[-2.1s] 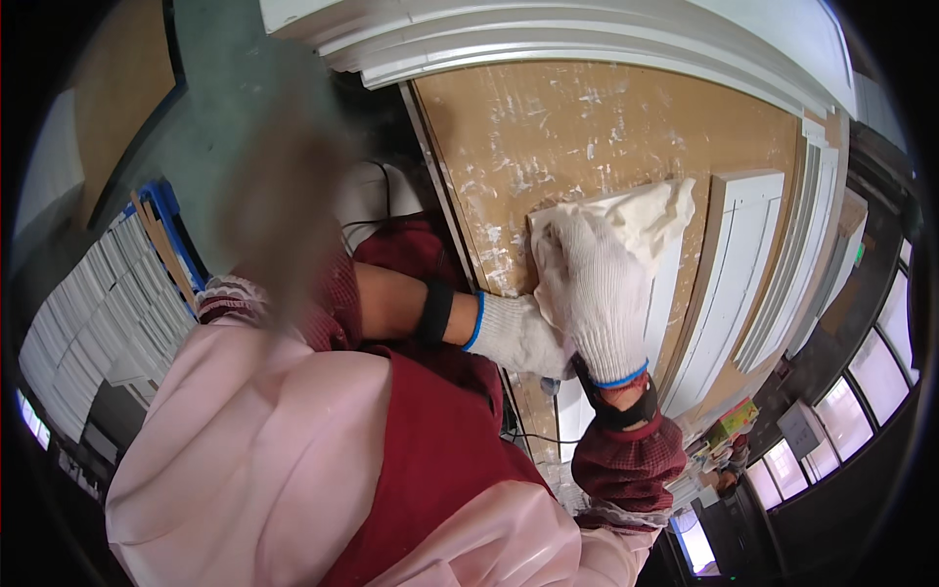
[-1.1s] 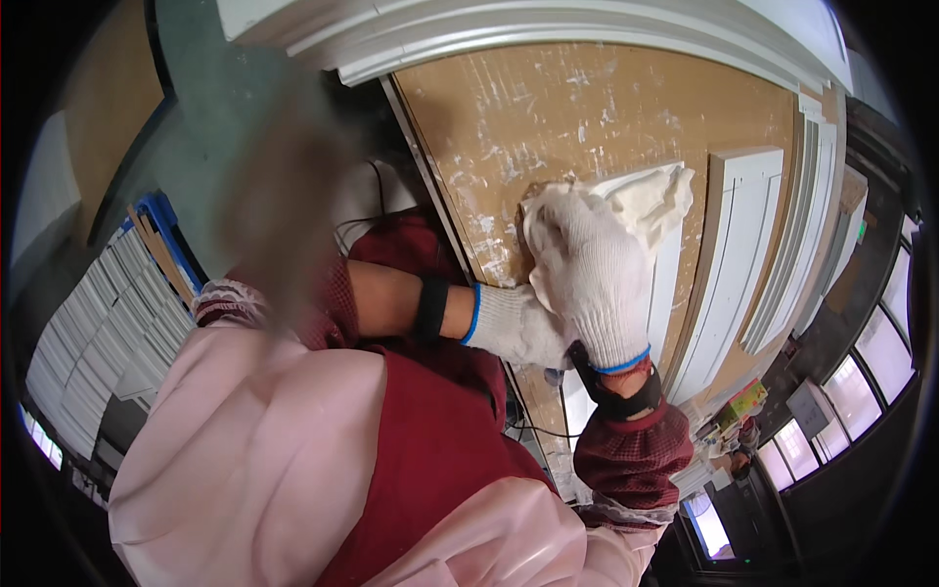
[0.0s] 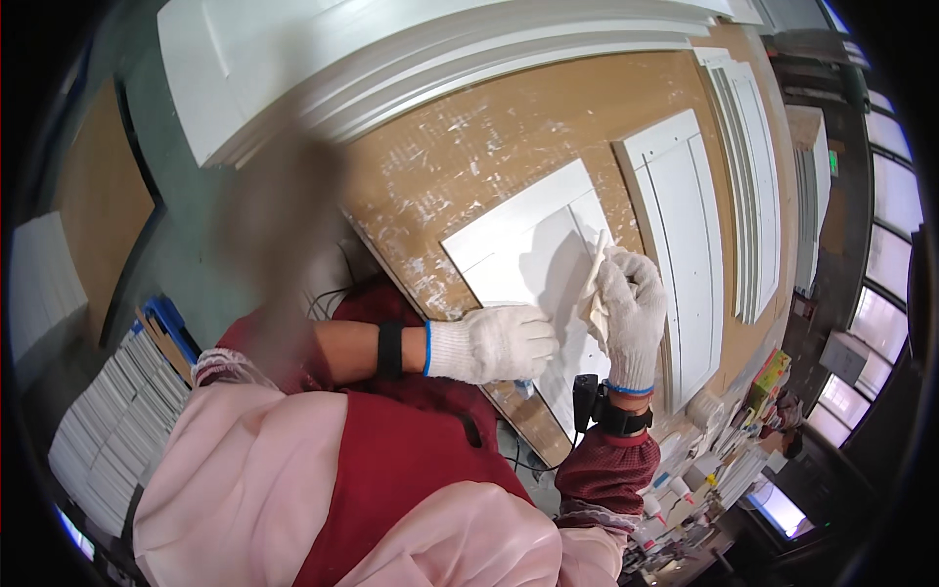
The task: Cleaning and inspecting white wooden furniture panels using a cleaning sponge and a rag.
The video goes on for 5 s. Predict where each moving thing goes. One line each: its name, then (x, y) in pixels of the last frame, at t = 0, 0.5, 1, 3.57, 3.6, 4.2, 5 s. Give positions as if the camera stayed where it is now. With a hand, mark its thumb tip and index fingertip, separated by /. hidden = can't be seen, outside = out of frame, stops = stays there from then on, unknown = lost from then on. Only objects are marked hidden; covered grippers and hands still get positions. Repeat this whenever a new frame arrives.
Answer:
cream cloth rag: (596, 288) (576, 261) (601, 251) (570, 241) (566, 245) (587, 242) (588, 250)
small blue cleaning sponge: (524, 387) (500, 405) stops
long white wooden panel: (575, 326) (546, 331) (535, 327) (543, 325) (542, 326) (529, 318) (527, 321)
left hand: (518, 364)/(523, 359) (495, 388)/(502, 379) (494, 389)/(502, 381) (501, 384)/(504, 379) (503, 384)/(506, 380) (496, 389)/(500, 383) (496, 385)/(498, 380)
right hand: (599, 266)/(597, 266) (574, 238)/(582, 237) (527, 212)/(530, 227) (561, 207)/(561, 224) (557, 212)/(557, 227) (547, 199)/(551, 208) (529, 211)/(535, 216)

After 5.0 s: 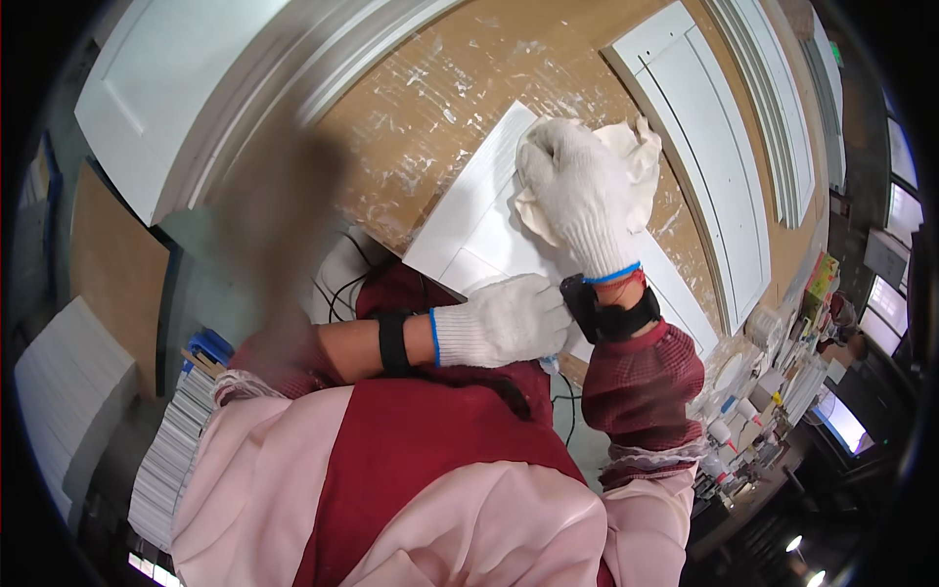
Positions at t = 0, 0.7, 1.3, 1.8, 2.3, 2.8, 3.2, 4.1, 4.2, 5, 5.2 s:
cream cloth rag: (605, 173) (614, 161) (618, 159) (597, 155) (615, 168) (624, 164) (618, 174) (598, 140) (602, 143) (606, 135) (587, 131)
long white wooden panel: (558, 264) (556, 257) (557, 256) (566, 262) (562, 262) (563, 259) (566, 262) (554, 259) (559, 261) (572, 267) (579, 266)
left hand: (538, 340)/(539, 334) (536, 338)/(538, 333) (535, 341)/(543, 333) (535, 341)/(544, 333) (539, 339)/(538, 333) (532, 342)/(540, 332) (531, 342)/(544, 329) (527, 339)/(535, 328) (533, 341)/(541, 329) (525, 324)/(531, 313) (535, 333)/(541, 325)
right hand: (527, 145)/(537, 149) (541, 129)/(550, 134) (532, 130)/(546, 134) (573, 124)/(573, 136) (534, 142)/(547, 148) (561, 120)/(569, 130) (547, 139)/(563, 145) (519, 100)/(528, 112) (526, 102)/(532, 113) (522, 85)/(530, 106) (570, 81)/(567, 106)

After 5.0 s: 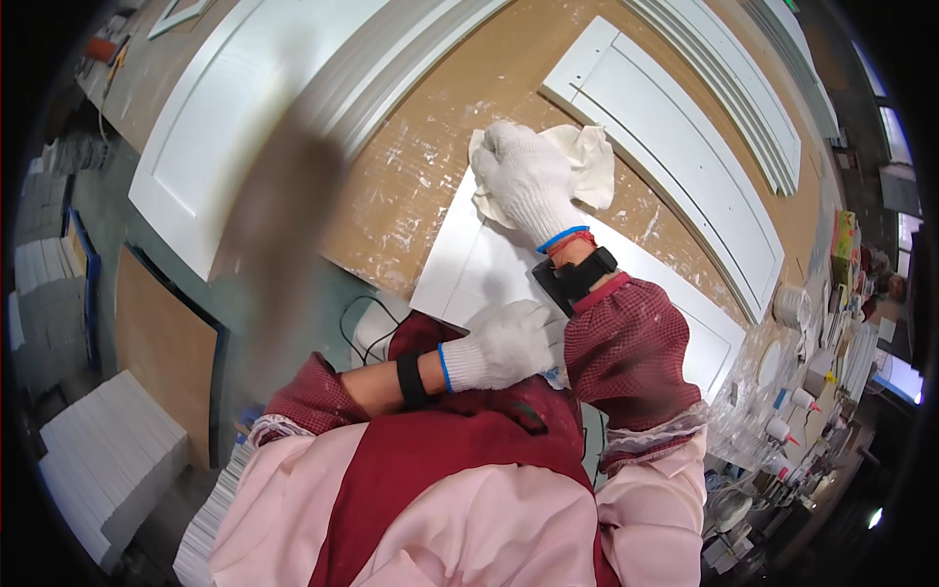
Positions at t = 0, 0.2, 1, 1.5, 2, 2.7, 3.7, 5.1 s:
cream cloth rag: (560, 166) (542, 167) (709, 420) (661, 452) (685, 414) (699, 389) (710, 366) (713, 353)
small blue cleaning sponge: (555, 379) (550, 376) (428, 320) (553, 384) (583, 400) (591, 408) (596, 412) (593, 405)
long white wooden panel: (569, 293) (572, 290) (556, 296) (590, 310) (593, 314) stops
left hand: (536, 354)/(541, 344) (544, 359)/(548, 351) (428, 315)/(435, 310) (545, 371)/(570, 367) (578, 385)/(594, 382) (584, 394)/(603, 390) stops
right hand: (477, 144)/(493, 160) (512, 129)/(522, 151) (733, 423)/(724, 420) (670, 440)/(666, 438) (658, 394)/(659, 394) (678, 357)/(674, 351) (689, 334)/(685, 332) (730, 328)/(722, 325)

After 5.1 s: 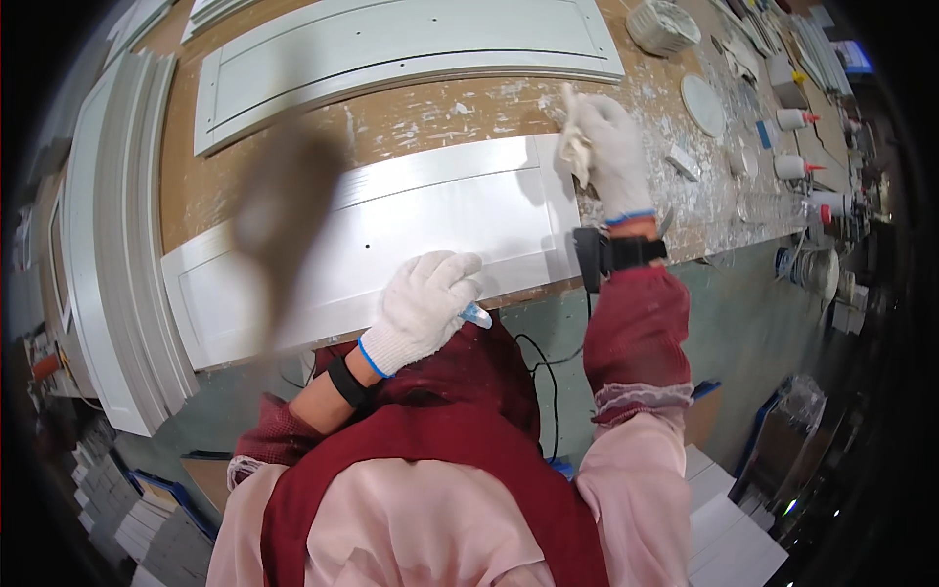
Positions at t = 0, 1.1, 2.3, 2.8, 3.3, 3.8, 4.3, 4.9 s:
cream cloth rag: (577, 147) (602, 197) (574, 138) (585, 113) (608, 109) (615, 96) stops
small blue cleaning sponge: (477, 316) (473, 316) (472, 319) (471, 321) (464, 320) (436, 289) (488, 288) (601, 116)
left hand: (462, 305)/(469, 290) (458, 308)/(467, 293) (457, 312)/(465, 293) (460, 310)/(466, 295) (457, 309)/(460, 296) (458, 313)/(456, 273) (491, 310)/(477, 227) (426, 322)/(440, 273)
right hand: (576, 104)/(569, 109) (605, 186)/(619, 152) (548, 148)/(547, 136) (554, 93)/(559, 89) (567, 111)/(583, 78) (559, 242)/(565, 205) (469, 300)/(478, 260) (584, 119)/(577, 111)

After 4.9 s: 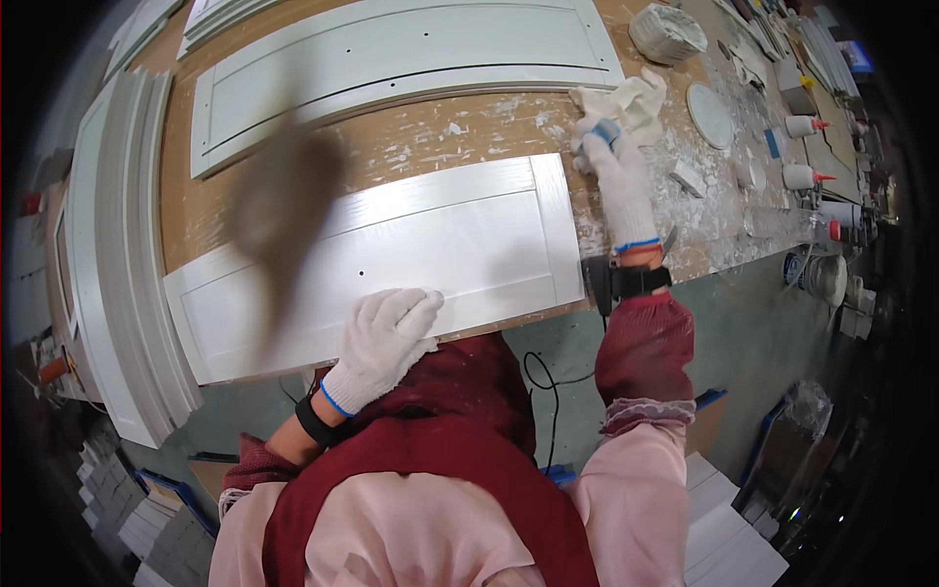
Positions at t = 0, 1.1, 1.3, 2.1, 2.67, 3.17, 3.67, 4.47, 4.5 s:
small blue cleaning sponge: (602, 134) (584, 176) (579, 175) (575, 149) (573, 150) (562, 193) (544, 192) (555, 197) (559, 199)
right hand: (583, 137)/(577, 128) (583, 185)/(583, 154) (578, 182)/(577, 153) (572, 154)/(568, 134) (572, 154)/(566, 132) (565, 200)/(566, 173) (543, 202)/(542, 181) (554, 204)/(551, 187) (558, 208)/(554, 189)

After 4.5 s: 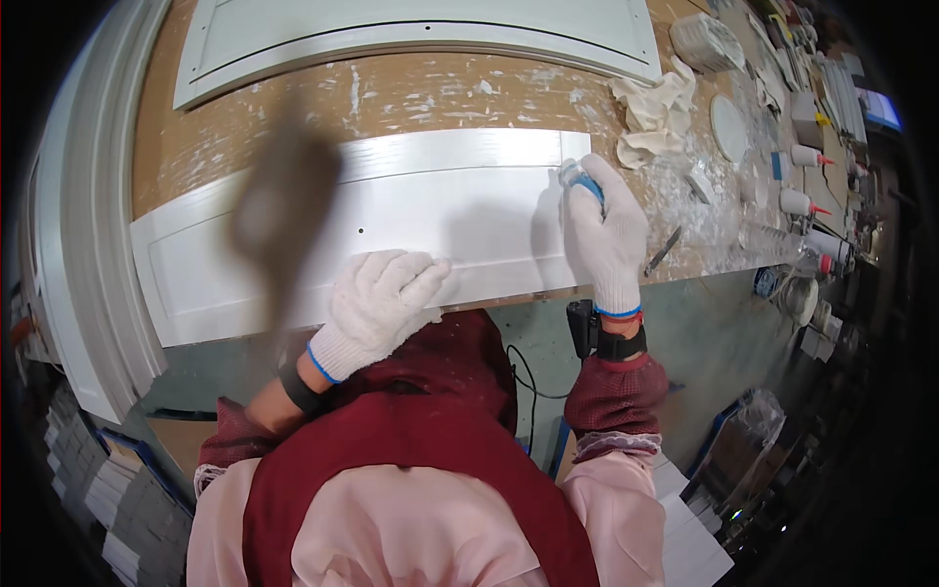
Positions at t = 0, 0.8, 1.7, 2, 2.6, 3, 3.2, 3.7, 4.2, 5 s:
small blue cleaning sponge: (582, 181) (603, 291) (577, 172) (574, 171) (575, 171) (561, 176) (538, 177) (509, 170) (497, 173) (653, 285)
long white wooden panel: (376, 227) (388, 223) (356, 228) (357, 229) (357, 229) (358, 229) (356, 228) (357, 229) (357, 229) (359, 222)
left hand: (423, 315)/(442, 267) (420, 312)/(444, 266) (432, 308)/(450, 266) (433, 309)/(451, 267) (434, 308)/(452, 268) (436, 306)/(452, 268) (435, 309)/(452, 268) (440, 303)/(453, 267) (440, 303)/(453, 267) (410, 296)/(428, 257)
right hand: (581, 189)/(578, 170) (599, 301)/(611, 272) (570, 176)/(580, 166) (567, 173)/(580, 165) (567, 172)/(580, 164) (562, 181)/(567, 170) (540, 183)/(548, 167) (504, 174)/(514, 154) (495, 177)/(506, 156) (655, 288)/(656, 269)

